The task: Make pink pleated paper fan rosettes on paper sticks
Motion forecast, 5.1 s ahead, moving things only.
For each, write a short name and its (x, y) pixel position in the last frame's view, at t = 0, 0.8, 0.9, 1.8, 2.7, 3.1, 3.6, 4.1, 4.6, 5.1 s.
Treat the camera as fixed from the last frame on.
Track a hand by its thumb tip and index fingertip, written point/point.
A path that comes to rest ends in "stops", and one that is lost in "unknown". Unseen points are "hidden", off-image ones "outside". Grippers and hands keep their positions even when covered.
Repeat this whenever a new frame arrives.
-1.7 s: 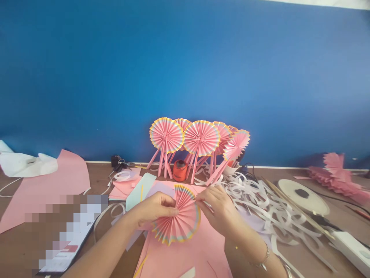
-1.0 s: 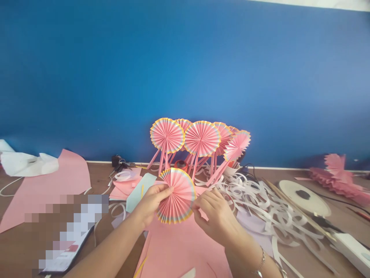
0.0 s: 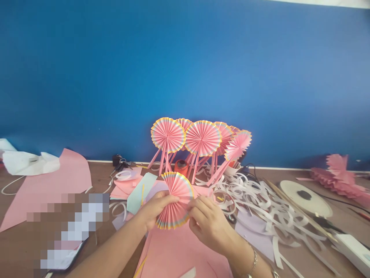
left hand: (182, 197)/(181, 199) (185, 196)/(184, 203) (186, 197)/(186, 202) (187, 198)/(191, 201) (188, 197)/(188, 204) (187, 197)/(187, 205) (182, 193)/(181, 200) (187, 197)/(190, 201) (185, 194)/(187, 196) (182, 190)/(182, 191)
right hand: (195, 213)/(189, 220) (192, 207)/(189, 213) (193, 206)/(188, 211) (196, 208)/(190, 213) (197, 207)/(193, 211) (197, 208)/(189, 211) (195, 204)/(190, 205) (194, 206)/(190, 209) (197, 201)/(198, 187) (197, 196)/(201, 185)

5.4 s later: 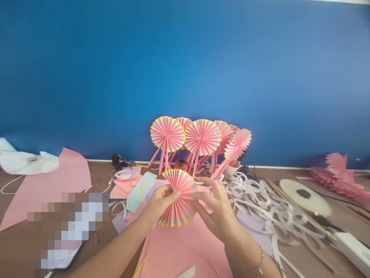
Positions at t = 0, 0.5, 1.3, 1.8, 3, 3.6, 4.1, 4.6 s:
pink pleated paper rosette with yellow rim: (177, 197) (186, 194) (187, 192) (185, 194) (186, 194) (182, 199) (176, 195) (181, 197)
left hand: (184, 191)/(185, 189) (179, 193)/(178, 183) (181, 204)/(181, 208) (178, 206)/(177, 190) (180, 203)/(179, 190) (179, 202)/(182, 196) (178, 193)/(178, 193) (185, 196)/(181, 193)
right hand: (198, 199)/(191, 197) (200, 199)/(197, 206) (193, 205)/(193, 214) (191, 206)/(191, 214) (193, 207)/(191, 214) (198, 199)/(194, 203) (202, 193)/(196, 190) (203, 193)/(199, 197)

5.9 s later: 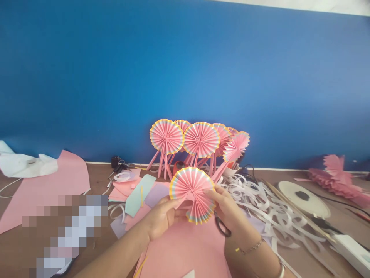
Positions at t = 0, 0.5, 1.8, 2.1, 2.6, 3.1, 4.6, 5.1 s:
pink pleated paper rosette with yellow rim: (192, 193) (192, 194) (188, 211) (187, 212) (187, 212) (202, 200) (182, 204) (179, 204)
left hand: (184, 199)/(190, 196) (188, 205)/(187, 192) (185, 203)/(183, 198) (186, 205)/(184, 200) (190, 211)/(188, 192) (200, 238)/(189, 193) (178, 197)/(182, 194) (176, 196)/(179, 193)
right hand: (203, 189)/(198, 186) (204, 189)/(199, 185) (194, 204)/(190, 208) (191, 205)/(189, 210) (196, 203)/(192, 208) (207, 191)/(205, 198) (204, 197)/(198, 201) (204, 201)/(194, 202)

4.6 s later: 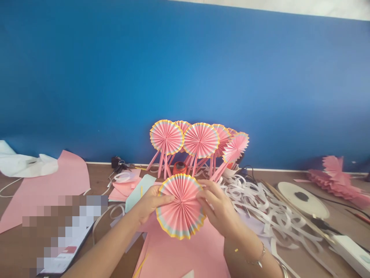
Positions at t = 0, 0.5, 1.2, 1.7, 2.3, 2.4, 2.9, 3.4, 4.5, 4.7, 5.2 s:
pink pleated paper rosette with yellow rim: (181, 205) (178, 204) (177, 202) (177, 198) (178, 195) (178, 196) (167, 208) (163, 207) (157, 205) stops
white double-sided tape strip: hidden hidden hidden hidden hidden hidden hidden (214, 191) (189, 193) stops
left hand: (178, 198)/(181, 194) (176, 196)/(179, 193) (174, 195)/(176, 192) (173, 191)/(175, 189) (173, 189)/(173, 191) (173, 189)/(173, 190) (161, 200)/(160, 187) (151, 198)/(158, 201) unknown
right hand: (203, 197)/(197, 202) (203, 201)/(193, 202) (202, 198)/(197, 184) (201, 197)/(195, 191) (201, 197)/(193, 192) (201, 197)/(193, 192) (224, 201)/(222, 207) (219, 192)/(220, 198) (194, 202)/(191, 209) (197, 198)/(190, 204) (199, 198)/(192, 202)

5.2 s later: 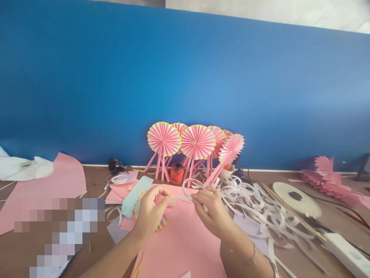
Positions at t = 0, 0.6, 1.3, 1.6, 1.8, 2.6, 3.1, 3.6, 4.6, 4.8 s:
pink pleated paper rosette with yellow rim: (153, 206) (153, 206) (153, 206) (156, 206) (156, 205) (174, 208) (173, 228) (184, 208) (173, 208) (171, 208)
white double-sided tape strip: (187, 193) (190, 195) (183, 202) (195, 198) (193, 197) (186, 194) (180, 191) (195, 183) hidden hidden
left hand: (170, 193)/(169, 199) (164, 196)/(166, 203) (172, 199)/(171, 197) (159, 203)/(155, 206) (156, 207)/(156, 204) (156, 219)/(167, 218) (176, 218)/(171, 215) (181, 204)/(186, 194) (174, 198)/(180, 200) (173, 196)/(180, 201)
right hand: (196, 199)/(189, 203) (203, 194)/(207, 208) (191, 203)/(190, 210) (194, 201)/(189, 193) (189, 207)/(183, 191) (187, 218)/(180, 192) (190, 218)/(182, 196) (191, 201)/(194, 183) (181, 209)/(187, 191) (179, 211)/(186, 193)

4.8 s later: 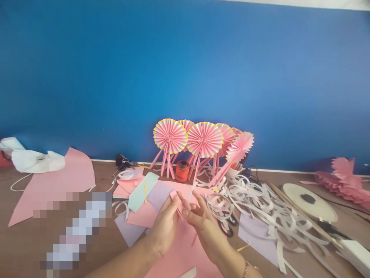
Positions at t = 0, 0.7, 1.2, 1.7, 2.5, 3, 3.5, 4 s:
left hand: (179, 193)/(186, 199) (180, 196)/(183, 207) (184, 199)/(186, 209) (183, 199)/(185, 209) (179, 197)/(184, 208) stops
right hand: (185, 208)/(192, 190) (186, 205)/(189, 217) (185, 205)/(187, 218) (185, 205)/(185, 217) (182, 209)/(181, 213) (183, 211)/(185, 199) (185, 209)/(191, 204) (183, 211)/(190, 205)

